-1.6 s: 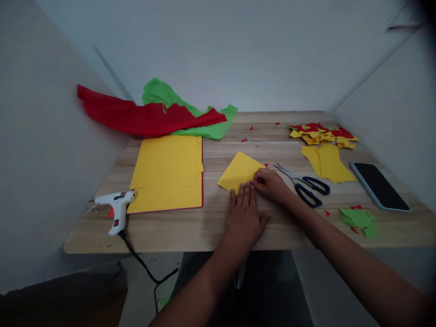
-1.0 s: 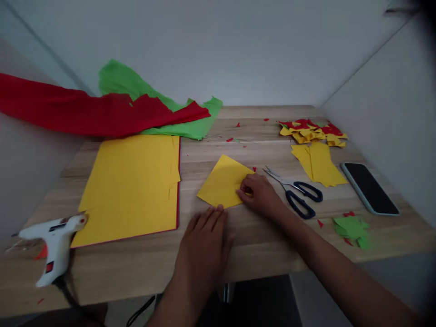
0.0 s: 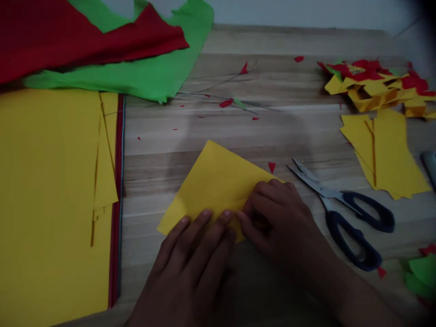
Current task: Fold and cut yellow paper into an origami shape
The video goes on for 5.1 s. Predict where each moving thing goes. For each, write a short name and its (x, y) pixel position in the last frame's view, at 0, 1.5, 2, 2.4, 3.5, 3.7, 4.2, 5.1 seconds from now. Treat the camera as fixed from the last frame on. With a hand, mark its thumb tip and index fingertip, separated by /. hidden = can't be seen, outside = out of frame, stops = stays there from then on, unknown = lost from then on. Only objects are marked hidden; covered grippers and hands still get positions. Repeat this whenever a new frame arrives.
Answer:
yellow origami paper square: (219, 190) (231, 196) (240, 219) (248, 238) (252, 263) (251, 261) (249, 266) (249, 258)
left hand: (221, 266)/(234, 233) (246, 322)/(246, 263) (211, 298)/(226, 286) (211, 295)/(221, 299) (211, 297)/(233, 290) (211, 297)/(231, 289) (215, 295)/(230, 276) (207, 318)/(217, 318)
right hand: (242, 210)/(253, 226) (256, 295)/(247, 253) outside outside outside (267, 322)/(263, 326) (259, 323)/(246, 293) (260, 303)/(270, 316)

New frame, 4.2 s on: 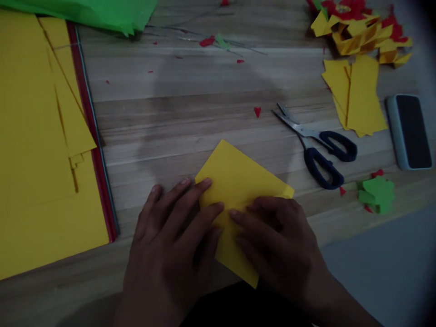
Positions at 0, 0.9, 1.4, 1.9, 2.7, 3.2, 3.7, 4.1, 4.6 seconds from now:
yellow origami paper square: (237, 200) (237, 195) (236, 193) (235, 193) (236, 194) (236, 192) (239, 192) (244, 198) (246, 229)
left hand: (208, 226)/(220, 207) (203, 240)/(212, 239) (203, 240)/(208, 236) (207, 244)/(222, 230) unknown
right hand: (247, 237)/(235, 217) (247, 224)/(255, 231) (246, 215)/(252, 225) (245, 216)/(251, 224) (246, 215)/(252, 224) (246, 214)/(250, 212) (233, 293)/(232, 244) (275, 267)/(263, 248) (274, 277)/(257, 276)

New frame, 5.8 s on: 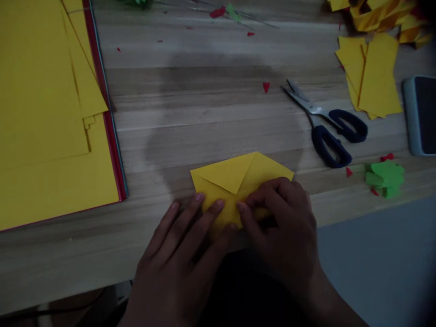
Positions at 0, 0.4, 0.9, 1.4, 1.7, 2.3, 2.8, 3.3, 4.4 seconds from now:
yellow origami paper square: (238, 188) (236, 190) (236, 191) (248, 207) (267, 223) (263, 231) (262, 230) (264, 231) (261, 232)
left hand: (218, 250)/(234, 230) (219, 268)/(237, 230) (220, 264)/(231, 229) (218, 223)/(237, 208) (236, 242)/(249, 224) (237, 221)/(246, 193) (234, 222)/(251, 203) (238, 219)/(255, 192) (246, 223)/(245, 191)
right hand: (244, 202)/(250, 210) (246, 203)/(245, 193) (242, 208)/(244, 194) (267, 298)/(263, 272) (286, 198)/(310, 166) (275, 210)/(257, 207) (276, 217)/(259, 212) (274, 218)/(257, 211) (268, 222)/(257, 212)

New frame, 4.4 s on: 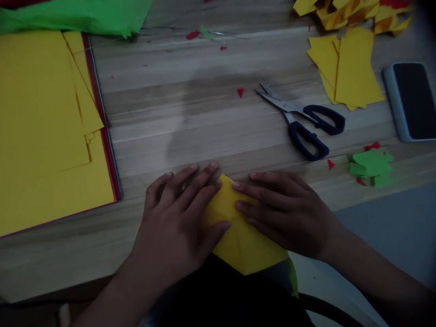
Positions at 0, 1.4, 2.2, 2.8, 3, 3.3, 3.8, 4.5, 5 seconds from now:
yellow origami paper square: (240, 225) (239, 193) (208, 196) (206, 203) (211, 204) (209, 205) (206, 188) (205, 171) (209, 184)
left hand: (226, 218)/(225, 188) (205, 220)/(207, 189) (198, 250)/(201, 220) (222, 247)/(220, 217) (227, 242)/(226, 211) (223, 244)/(231, 208) (224, 226)/(230, 193) unknown
right hand: (249, 216)/(237, 207) (250, 253)/(241, 224) (230, 230)/(221, 209) (236, 231)/(225, 210) (240, 234)/(227, 212) (241, 229)/(230, 199) (232, 204)/(233, 182) (228, 202)/(228, 176) (226, 201)/(228, 181)

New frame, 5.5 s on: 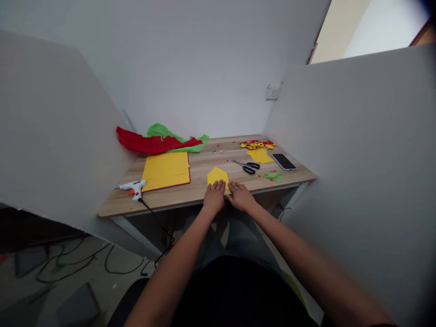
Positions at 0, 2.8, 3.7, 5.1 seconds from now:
right hand: (227, 198)/(226, 188) (225, 183)/(226, 177) (208, 181)/(209, 176) (228, 188)/(228, 183)

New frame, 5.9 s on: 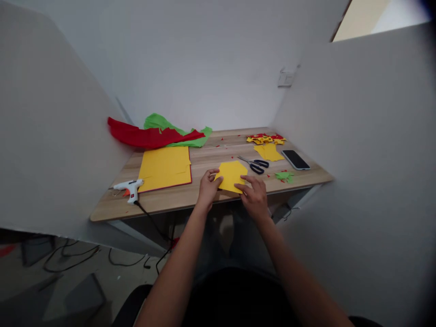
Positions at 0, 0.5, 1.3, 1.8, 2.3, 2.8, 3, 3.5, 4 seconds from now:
yellow origami paper square: (232, 176) (225, 182) stops
left hand: (221, 178)/(219, 172) (220, 197)/(222, 195) (215, 195)/(221, 190) (214, 196)/(221, 190) (213, 195)/(218, 193) (212, 195)/(217, 191) (212, 196)/(217, 191) stops
right hand: (241, 190)/(232, 188) (230, 196)/(227, 195) (228, 186)/(228, 188) (228, 185)/(228, 187) (228, 193)/(226, 194) (226, 185)/(226, 190) stops

